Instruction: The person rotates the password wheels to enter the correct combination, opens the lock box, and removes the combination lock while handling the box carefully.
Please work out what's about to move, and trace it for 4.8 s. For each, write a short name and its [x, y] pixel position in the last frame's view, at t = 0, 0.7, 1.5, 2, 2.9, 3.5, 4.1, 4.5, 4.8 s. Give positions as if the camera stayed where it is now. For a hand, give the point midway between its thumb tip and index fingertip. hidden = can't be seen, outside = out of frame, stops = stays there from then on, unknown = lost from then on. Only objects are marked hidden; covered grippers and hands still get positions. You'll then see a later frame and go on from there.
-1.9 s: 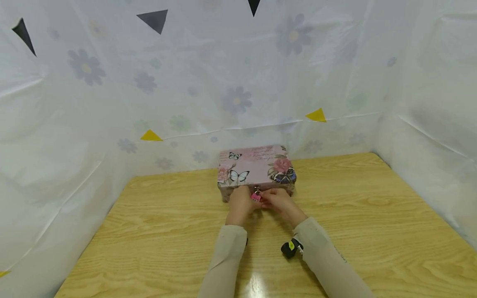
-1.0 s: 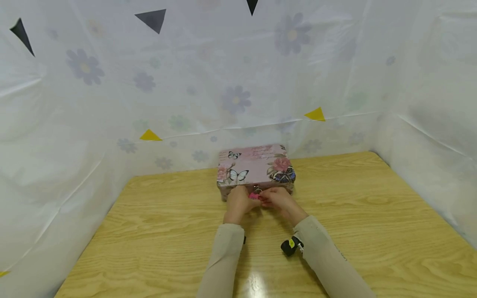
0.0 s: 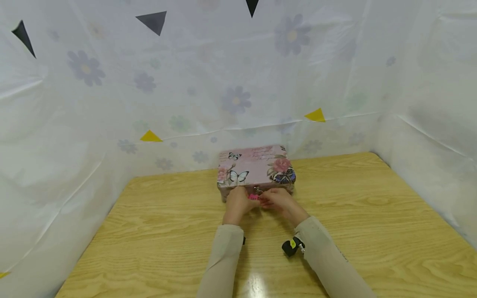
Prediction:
small pink combination padlock: [254, 197] [256, 199] [258, 199] [259, 199] [259, 196] [257, 194] [249, 196] [239, 200] [229, 203]
left hand: [255, 202] [257, 203] [259, 206] [261, 205] [260, 203] [259, 198] [251, 196] [238, 198] [228, 203]
right hand: [262, 197] [265, 196] [267, 196] [268, 196] [267, 194] [264, 195] [256, 195] [245, 196] [236, 200]

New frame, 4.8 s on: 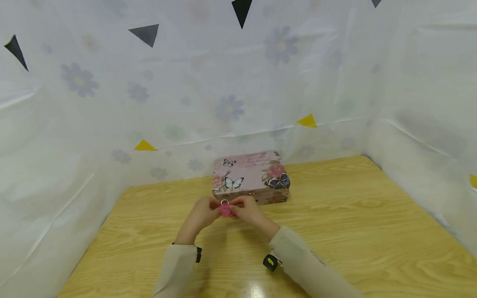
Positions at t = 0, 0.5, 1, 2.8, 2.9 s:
small pink combination padlock: [225, 209] [213, 216] [206, 218] [203, 222] hidden
left hand: [224, 209] [211, 215] [204, 220] [200, 220] unknown
right hand: [231, 207] [217, 215] [211, 220] [208, 225] unknown

